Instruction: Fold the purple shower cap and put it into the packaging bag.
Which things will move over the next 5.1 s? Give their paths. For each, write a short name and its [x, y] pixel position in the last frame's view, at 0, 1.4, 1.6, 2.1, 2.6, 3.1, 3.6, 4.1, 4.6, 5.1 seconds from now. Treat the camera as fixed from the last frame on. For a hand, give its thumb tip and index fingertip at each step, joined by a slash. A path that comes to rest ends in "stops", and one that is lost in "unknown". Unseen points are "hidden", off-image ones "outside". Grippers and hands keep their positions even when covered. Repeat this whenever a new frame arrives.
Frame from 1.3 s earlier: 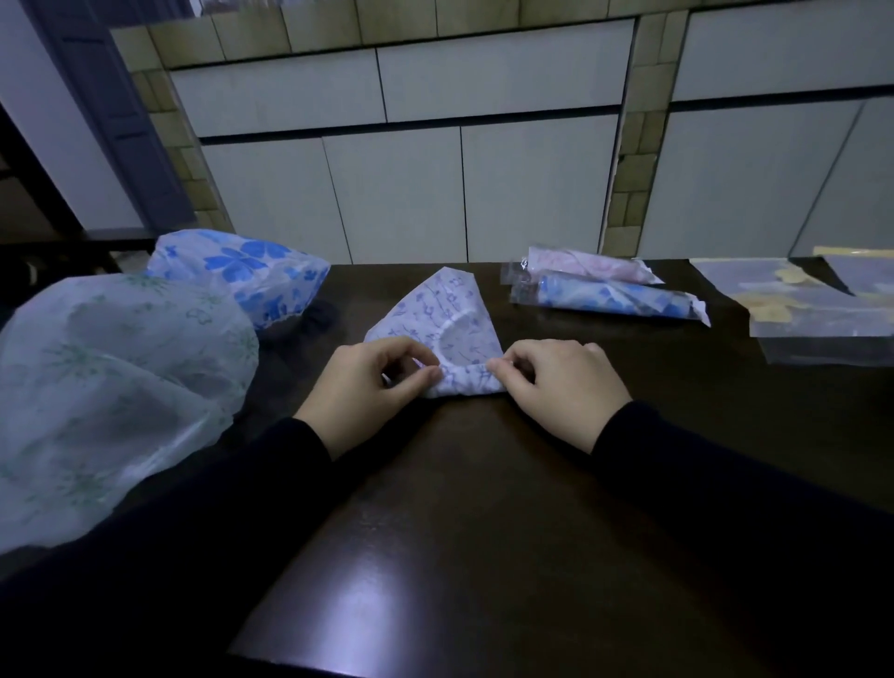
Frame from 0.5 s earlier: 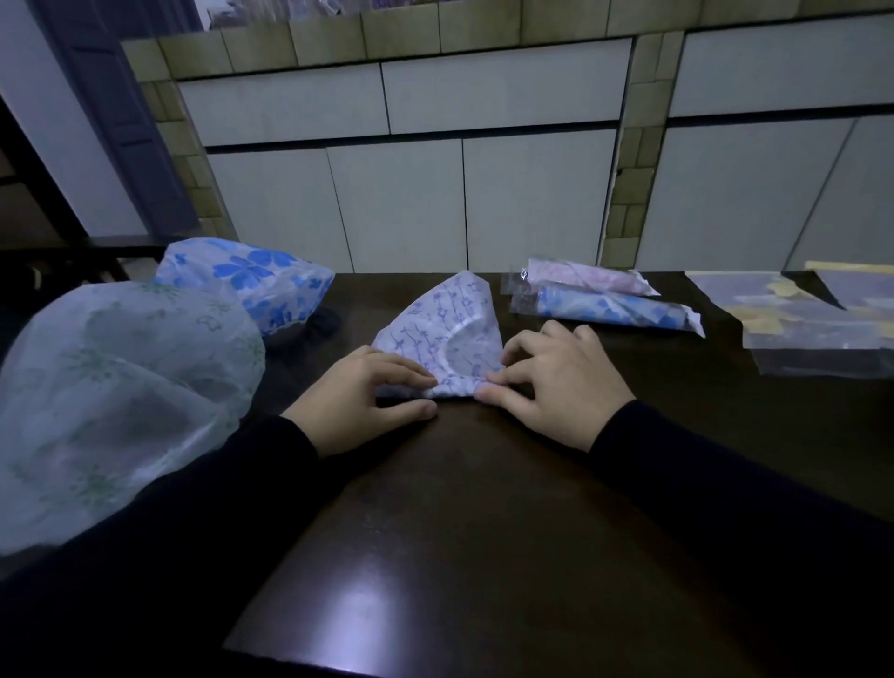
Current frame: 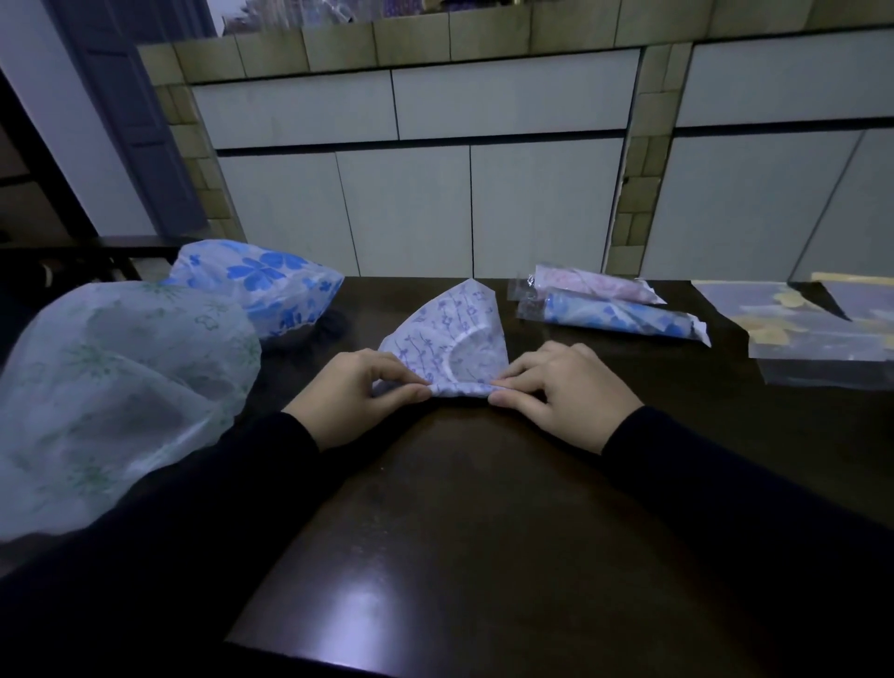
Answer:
purple patterned shower cap: [451, 343] [453, 347] [453, 343] [459, 356] [461, 354] [463, 358] [463, 360] [467, 357] [463, 364] [469, 380]
left hand: [429, 393]/[429, 389] [429, 390]/[423, 391] [424, 383]/[416, 389] [420, 377]/[417, 373] [437, 404]/[429, 393] [429, 378]/[416, 392] [424, 373]/[417, 366] [454, 397]/[442, 380] [447, 386]/[434, 390] [437, 374]/[432, 375]
right hand: [486, 391]/[482, 385] [484, 387]/[483, 371] [487, 376]/[484, 371] [495, 363]/[500, 368] [482, 386]/[484, 366] [495, 363]/[502, 374] [495, 355]/[502, 352] [492, 379]/[479, 357] [485, 372]/[488, 370] [494, 359]/[498, 367]

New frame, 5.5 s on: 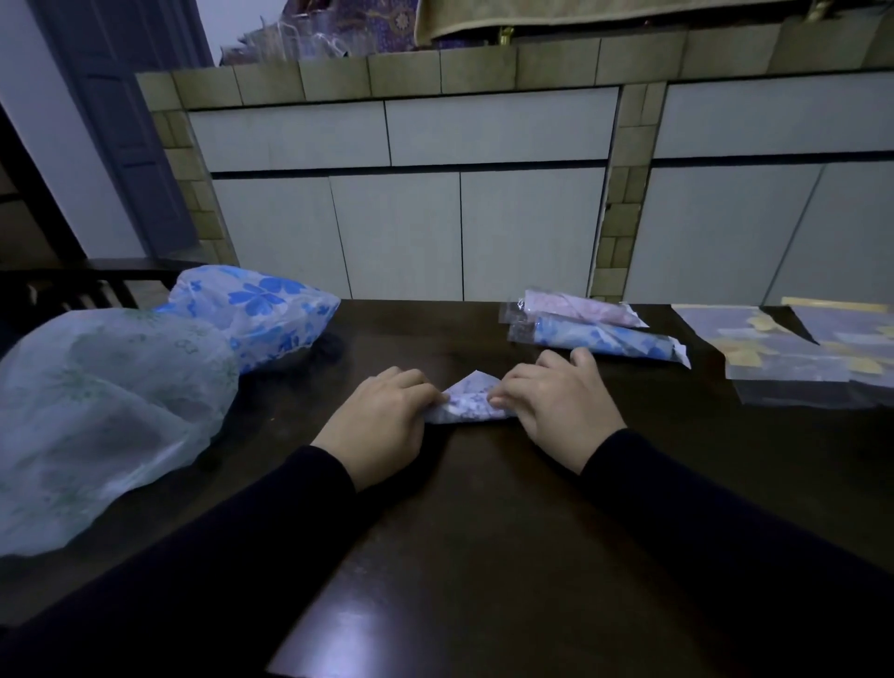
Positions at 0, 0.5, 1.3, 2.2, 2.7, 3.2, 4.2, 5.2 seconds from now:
purple patterned shower cap: [468, 401] [470, 405] [465, 404] [656, 372] [658, 362] [594, 346] [596, 374] [557, 417]
clear packaging bag with yellow header: [764, 351] [764, 351] [764, 351] [769, 346] [767, 320] [753, 349] [728, 435] [720, 440]
left hand: [429, 407]/[443, 407] [451, 395]/[450, 395] [472, 414]/[458, 390] [646, 375]/[623, 373] [639, 369]/[622, 362] [579, 364]/[568, 352] [584, 377]/[571, 365] [580, 427]/[561, 393]
right hand: [489, 393]/[486, 390] [489, 385]/[489, 390] [481, 403]/[483, 386] [747, 380]/[764, 394] [764, 345]/[758, 348] [699, 368]/[703, 302] [648, 458]/[634, 407] [609, 409]/[602, 403]

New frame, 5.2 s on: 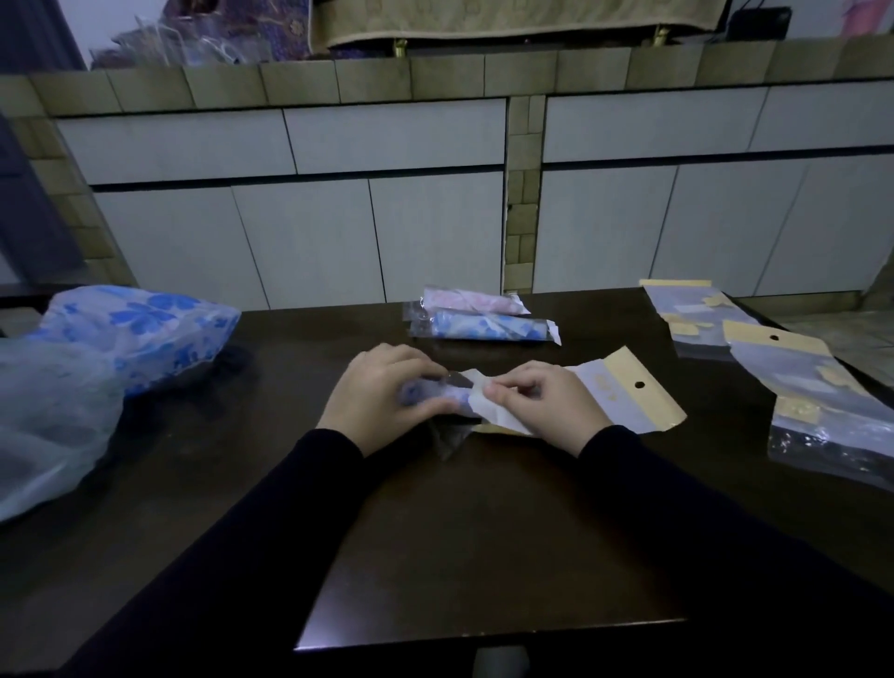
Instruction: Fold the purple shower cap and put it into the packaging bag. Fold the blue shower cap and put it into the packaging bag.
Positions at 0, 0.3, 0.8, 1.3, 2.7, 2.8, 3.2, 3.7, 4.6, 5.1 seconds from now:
purple patterned shower cap: [440, 397] [446, 388] [423, 385] hidden hidden hidden hidden hidden hidden hidden
clear packaging bag with yellow header: [573, 400] [580, 404] [520, 394] [511, 394] [343, 329] stops
blue floral shower cap: [137, 334] [137, 334] [137, 334] [137, 334] [137, 334] [137, 334] [160, 331] [297, 287] [380, 438] [391, 429]
left hand: [457, 403]/[444, 377] [422, 378]/[425, 374] [419, 382]/[409, 382] [415, 372]/[413, 375] [185, 324]/[183, 306] [173, 327]/[168, 303] [157, 331]/[167, 323] [202, 223]/[168, 200] [354, 318]/[351, 296] [295, 309]/[271, 336]
right hand: [485, 385]/[481, 382] [486, 383]/[486, 378] [475, 398]/[472, 367] [454, 396]/[462, 369] [240, 331]/[243, 305] [225, 337]/[224, 298] [224, 327]/[225, 305] [280, 219]/[278, 241] [365, 305]/[365, 304] [426, 320]/[418, 326]

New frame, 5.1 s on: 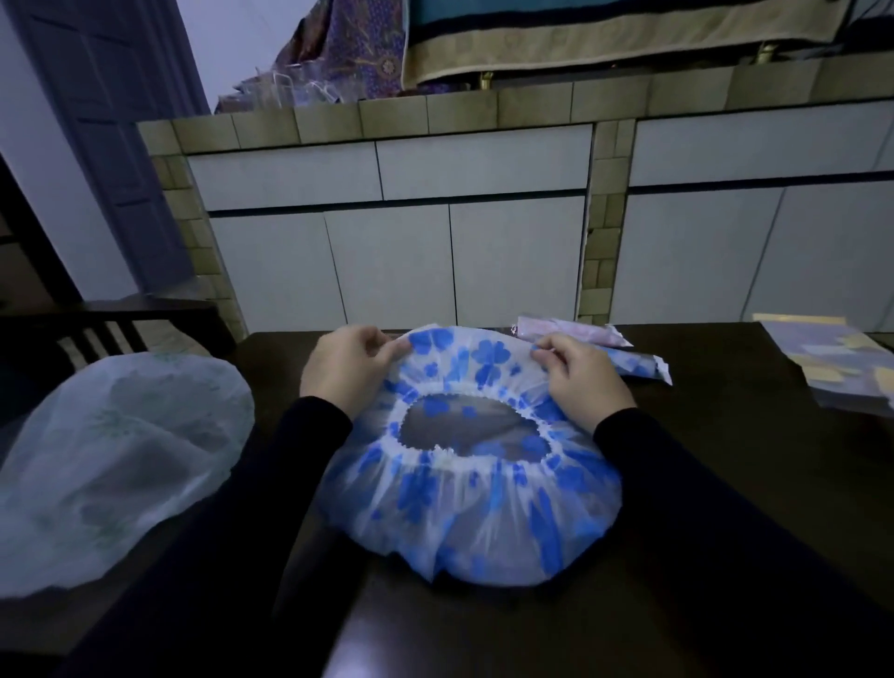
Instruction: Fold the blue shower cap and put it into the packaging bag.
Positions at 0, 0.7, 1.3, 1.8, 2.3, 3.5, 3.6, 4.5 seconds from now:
blue floral shower cap: [469, 454] [583, 455] [612, 443] [607, 454] [612, 457] [610, 485] [603, 493] [620, 477]
left hand: [410, 336]/[387, 361] [539, 387]/[506, 381] [632, 377]/[591, 353] [590, 543]/[545, 425] [663, 553]/[612, 441] [629, 467]/[583, 417] [617, 464]/[558, 453] [561, 589]/[577, 520]
right hand: [535, 352]/[527, 358] [630, 342]/[634, 351] [682, 393]/[666, 432] [668, 470]/[671, 423] [647, 560]/[625, 476] [635, 468]/[621, 416] [646, 462]/[634, 434] [763, 604]/[726, 532]

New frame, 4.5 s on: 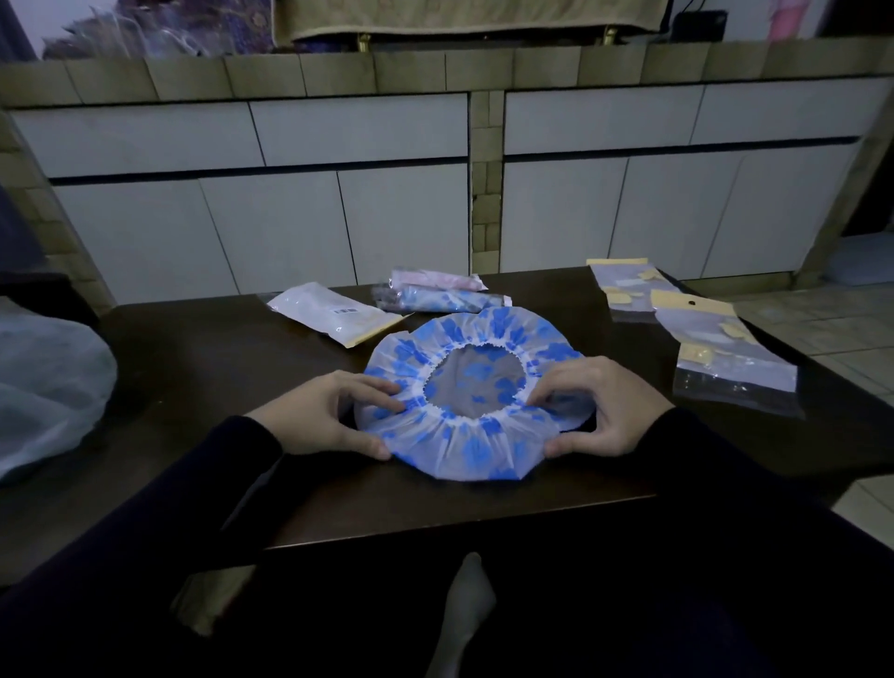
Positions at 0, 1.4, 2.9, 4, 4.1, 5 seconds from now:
blue floral shower cap: [472, 391] [460, 367] [463, 366] [450, 404] [447, 410] [474, 387]
left hand: [395, 459]/[415, 414] [385, 351]/[366, 354] [453, 389]/[435, 332] [451, 365]/[394, 397] [453, 344]/[425, 356] [493, 429]/[490, 421]
right hand: [534, 444]/[522, 406] [525, 337]/[524, 343] [491, 322]/[483, 304] [500, 351]/[491, 327] [491, 342]/[489, 342] [506, 422]/[492, 410]

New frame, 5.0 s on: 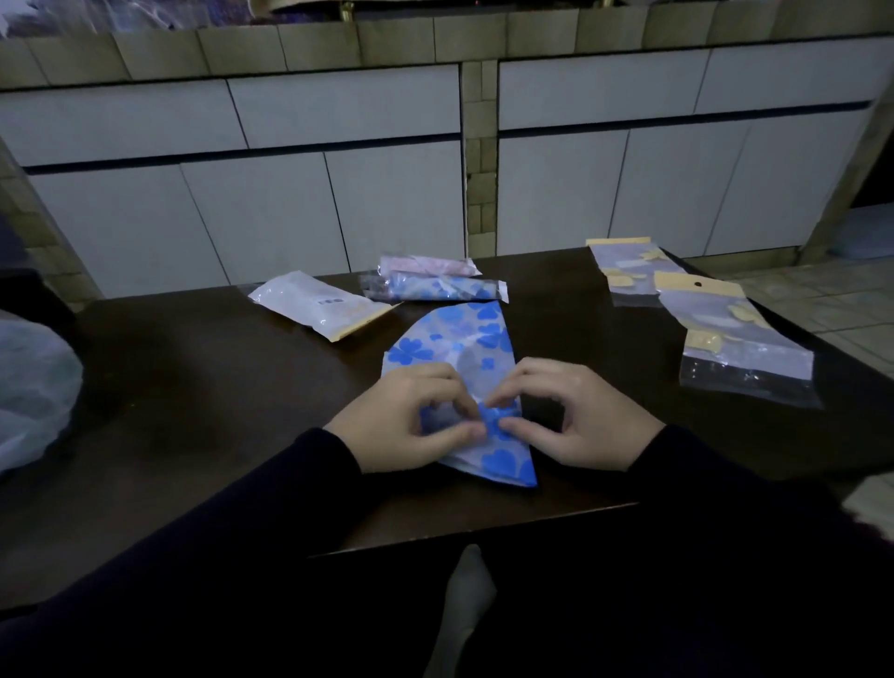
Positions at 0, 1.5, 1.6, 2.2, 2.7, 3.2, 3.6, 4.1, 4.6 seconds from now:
blue floral shower cap: [464, 384] [457, 376] [456, 376] [452, 367] [450, 368] [447, 367] [449, 358] [445, 359] [443, 348]
left hand: [485, 430]/[482, 420] [468, 458]/[470, 437] [466, 464]/[472, 439] [450, 410]/[445, 420] [446, 403]/[425, 416] [446, 413]/[441, 415] [437, 399]/[427, 406] [429, 388]/[417, 390] [415, 381]/[418, 379]
right hand: [499, 421]/[484, 409] [494, 423]/[488, 423] [486, 433]/[492, 426] [487, 394]/[500, 407] [486, 392]/[512, 394] [457, 413]/[481, 399] [464, 379]/[480, 398] [458, 375]/[485, 379] [449, 365]/[469, 368]

